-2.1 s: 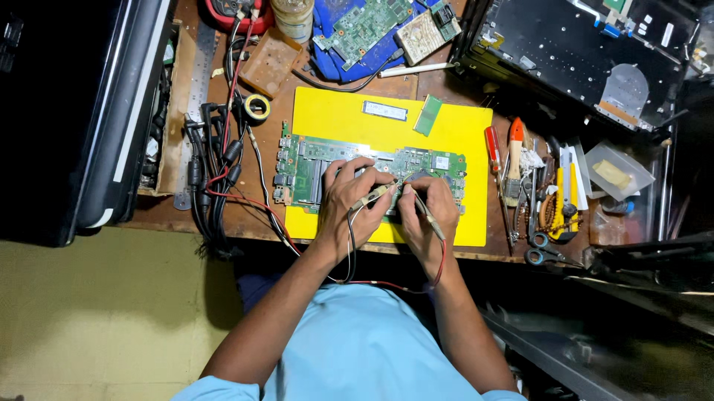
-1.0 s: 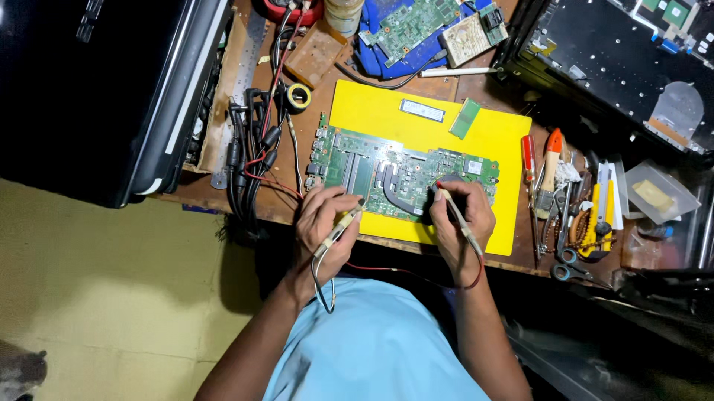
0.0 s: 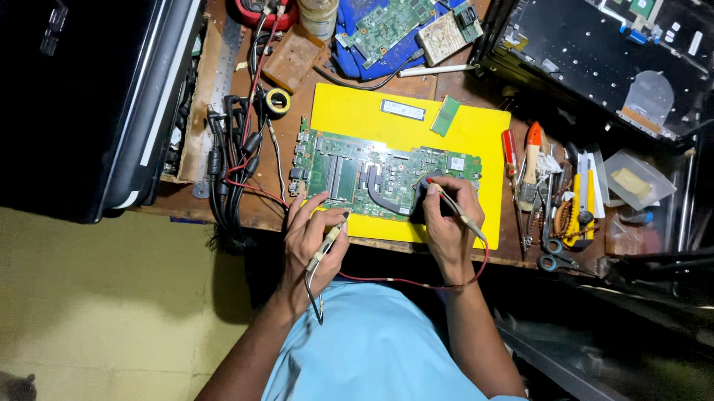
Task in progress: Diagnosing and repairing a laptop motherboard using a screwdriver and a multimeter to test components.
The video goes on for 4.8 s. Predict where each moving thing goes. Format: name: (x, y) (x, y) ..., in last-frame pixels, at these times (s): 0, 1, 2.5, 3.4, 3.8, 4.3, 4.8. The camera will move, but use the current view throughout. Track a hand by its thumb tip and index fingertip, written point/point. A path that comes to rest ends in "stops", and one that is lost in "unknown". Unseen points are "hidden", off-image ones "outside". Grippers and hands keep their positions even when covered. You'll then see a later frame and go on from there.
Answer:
green laptop motherboard: (385, 180) (385, 180) (385, 180) (399, 178) (418, 169) (399, 180) (396, 177)
black-lead multimeter probe: (328, 241) (327, 242) (327, 244) (267, 168) (237, 201) (263, 211) (285, 189)
red-lead multimeter probe: (456, 208) (455, 193) (459, 190) (515, 206) (555, 240) (499, 234) (481, 215)
left hand: (344, 225)/(340, 225) (344, 226)/(340, 225) (344, 227)/(340, 226) (292, 143)/(289, 142) (239, 173)/(264, 176) (282, 176)/(297, 196) (290, 157)/(307, 165)
right hand: (435, 184)/(436, 181) (439, 172)/(442, 169) (441, 168)/(443, 166) (510, 183)/(510, 169) (559, 190)/(543, 174) (482, 209)/(500, 196) (464, 189)/(489, 177)

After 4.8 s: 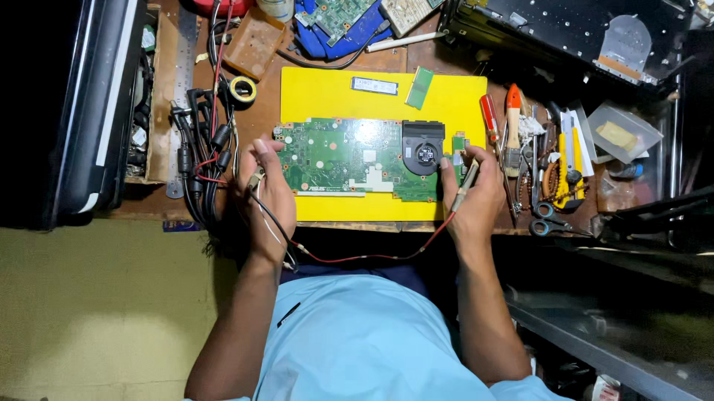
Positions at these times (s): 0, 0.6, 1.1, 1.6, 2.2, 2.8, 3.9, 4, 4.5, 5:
black-lead multimeter probe: (255, 180) (261, 213) (262, 201) (256, 204) (255, 197) (264, 182) (250, 152) (254, 156) (254, 167) (256, 165)
red-lead multimeter probe: (464, 187) (481, 196) (484, 198) (484, 191) (487, 194) (493, 199) (496, 201) (496, 200) (499, 200) (463, 227)
left hand: (254, 146)/(277, 153) (249, 175)/(278, 177) (242, 195)/(272, 159) (233, 199)/(266, 145) (263, 155)/(258, 142) (275, 148)/(265, 137) (285, 120)/(274, 110) (282, 121)/(279, 117) (268, 146)/(278, 128) (268, 144)/(274, 128)
right hand: (445, 163)/(468, 148) (457, 164)/(487, 153) (467, 162)/(490, 153) (464, 157)/(489, 148) (473, 162)/(493, 155) (478, 165)/(497, 159) (477, 164)/(499, 161) (477, 164)/(499, 160) (491, 162)/(501, 155) (446, 200)/(454, 190)

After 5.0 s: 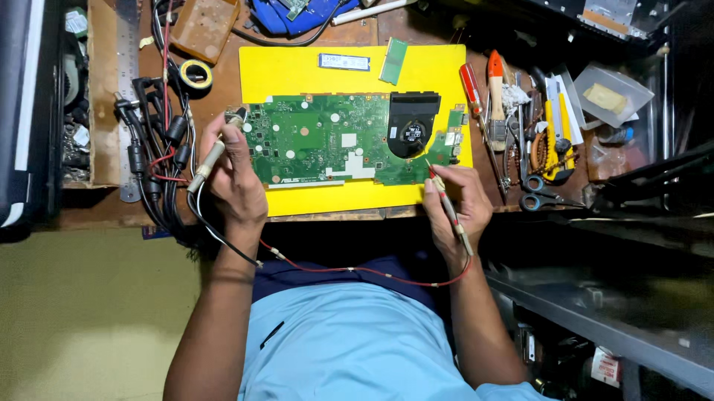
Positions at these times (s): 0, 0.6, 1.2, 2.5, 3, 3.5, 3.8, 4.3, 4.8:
right hand: (428, 180)/(436, 168) (419, 182)/(421, 180) (418, 181)/(421, 179) (415, 183)/(416, 181) (416, 184)/(419, 182) (415, 182)/(416, 180) (415, 181)/(418, 179) stops

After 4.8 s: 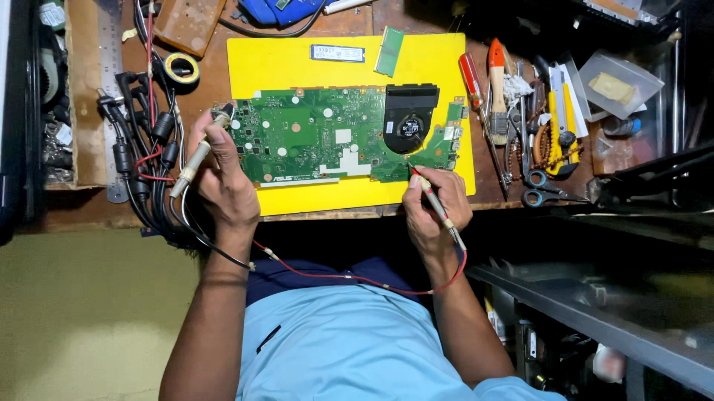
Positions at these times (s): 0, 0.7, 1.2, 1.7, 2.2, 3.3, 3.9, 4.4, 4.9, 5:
red-lead multimeter probe: (436, 205) (498, 209) (487, 210) (483, 208) (484, 204) (479, 202) (486, 204) stops
right hand: (417, 176)/(418, 171) (475, 180)/(478, 172) (461, 179)/(463, 179) (457, 176)/(457, 174) (461, 175)/(460, 173) (456, 170)/(456, 167) (458, 174)/(457, 173) stops

